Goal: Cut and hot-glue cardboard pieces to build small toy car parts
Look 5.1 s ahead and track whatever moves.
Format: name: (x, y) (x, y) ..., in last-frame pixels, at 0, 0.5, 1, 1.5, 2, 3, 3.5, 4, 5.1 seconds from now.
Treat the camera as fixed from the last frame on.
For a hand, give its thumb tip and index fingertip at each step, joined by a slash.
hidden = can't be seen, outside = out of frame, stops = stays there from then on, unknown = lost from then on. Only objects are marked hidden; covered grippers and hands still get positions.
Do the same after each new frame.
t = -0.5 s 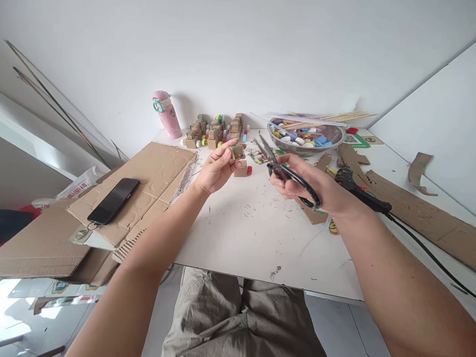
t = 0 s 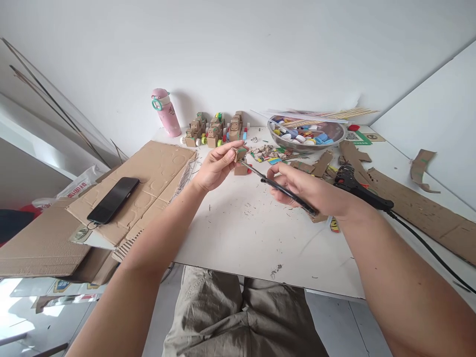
small folded cardboard cab piece: (241, 154) (241, 158) (236, 149) (238, 149) (240, 153) (263, 169) (256, 162) (251, 157) (245, 153)
black-handled scissors: (279, 186) (266, 192) (258, 188) (261, 184) (286, 163) (295, 179) (301, 191) stops
black hot glue gun: (353, 184) (353, 184) (353, 184) (353, 184) (353, 184) (353, 184) (347, 172) (349, 167) (308, 159)
left hand: (237, 150)/(235, 144) (242, 154)/(238, 152) (232, 144)/(230, 139) (233, 140)/(235, 140) (237, 144)/(232, 145) (259, 167)/(251, 165) (255, 163)/(251, 157) (252, 168)/(250, 149) (254, 163)/(247, 144)
right hand: (260, 195)/(267, 184) (248, 203)/(264, 183) (241, 199)/(263, 177) (241, 198)/(262, 175) (266, 170)/(284, 157) (258, 174)/(272, 173) (340, 179)/(331, 175) (342, 177)/(352, 176) (291, 167)/(292, 187)

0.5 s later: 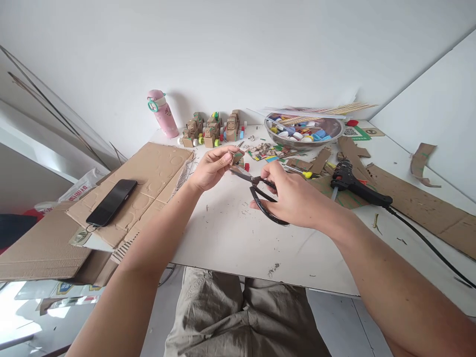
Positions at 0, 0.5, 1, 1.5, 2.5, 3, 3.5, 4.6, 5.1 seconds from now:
small folded cardboard cab piece: (237, 158) (232, 149) (233, 148) (235, 152) (258, 168) (252, 161) (246, 156) (240, 152) (240, 152)
black-handled scissors: (260, 191) (251, 187) (253, 184) (279, 161) (287, 178) (293, 189) stops
black hot glue gun: (351, 181) (351, 181) (351, 181) (351, 181) (351, 181) (343, 168) (345, 163) (299, 157) (300, 157)
left hand: (237, 153)/(233, 151) (227, 143)/(225, 139) (228, 140)/(230, 140) (232, 144)/(227, 144) (255, 166)/(246, 164) (251, 162)/(247, 156) (247, 167)/(245, 149) (248, 162)/(241, 144) (247, 162)/(240, 143)
right hand: (244, 203)/(260, 181) (237, 199)/(258, 176) (236, 198)/(257, 174) (261, 169)/(280, 155) (253, 173)/(267, 172) (337, 176)/(328, 172) (339, 174)/(349, 172) (283, 165)/(287, 185) (281, 166)/(288, 187)

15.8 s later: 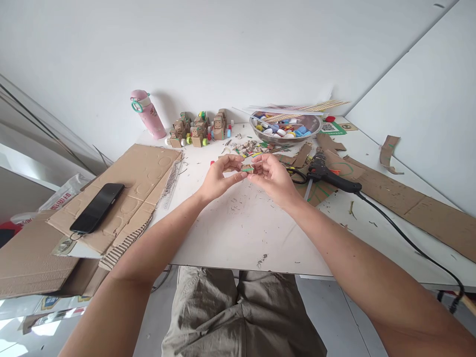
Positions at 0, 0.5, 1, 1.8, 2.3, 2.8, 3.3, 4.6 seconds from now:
small folded cardboard cab piece: (248, 169) (249, 168) (232, 159) (225, 156) (224, 159) stops
left hand: (250, 175)/(242, 165) (245, 172)/(238, 163) (232, 161)/(229, 155) (223, 158)/(222, 154) (224, 165)/(221, 156) (225, 168)/(223, 159) (224, 169)/(223, 159) (221, 172)/(224, 158)
right hand: (241, 174)/(251, 163) (245, 169)/(253, 165) (242, 164)/(250, 168) (237, 173)/(244, 173) (228, 196)/(231, 190) (230, 200)/(229, 195) (226, 162)/(221, 158) (227, 160)/(221, 159)

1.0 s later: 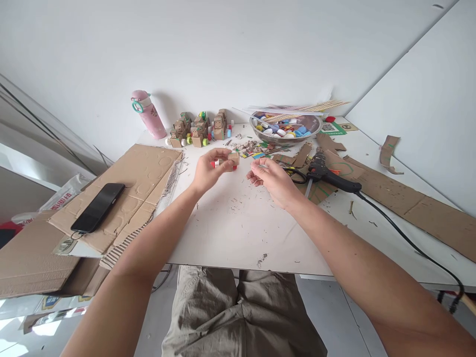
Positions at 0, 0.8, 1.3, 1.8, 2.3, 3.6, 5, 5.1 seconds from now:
small folded cardboard cab piece: (233, 159) (225, 156) (224, 159) (225, 161) stops
black hot glue gun: (324, 173) (324, 173) (324, 173) (324, 173) (324, 173) (324, 173) (332, 146) (333, 144)
left hand: (233, 161)/(230, 155) (224, 158)/(222, 154) (224, 165)/(222, 156) (225, 168)/(223, 159) stops
right hand: (242, 164)/(250, 168) (237, 173)/(244, 173) (228, 196)/(231, 190) (230, 200)/(229, 195) (226, 162)/(222, 158) (228, 160)/(221, 159) unknown

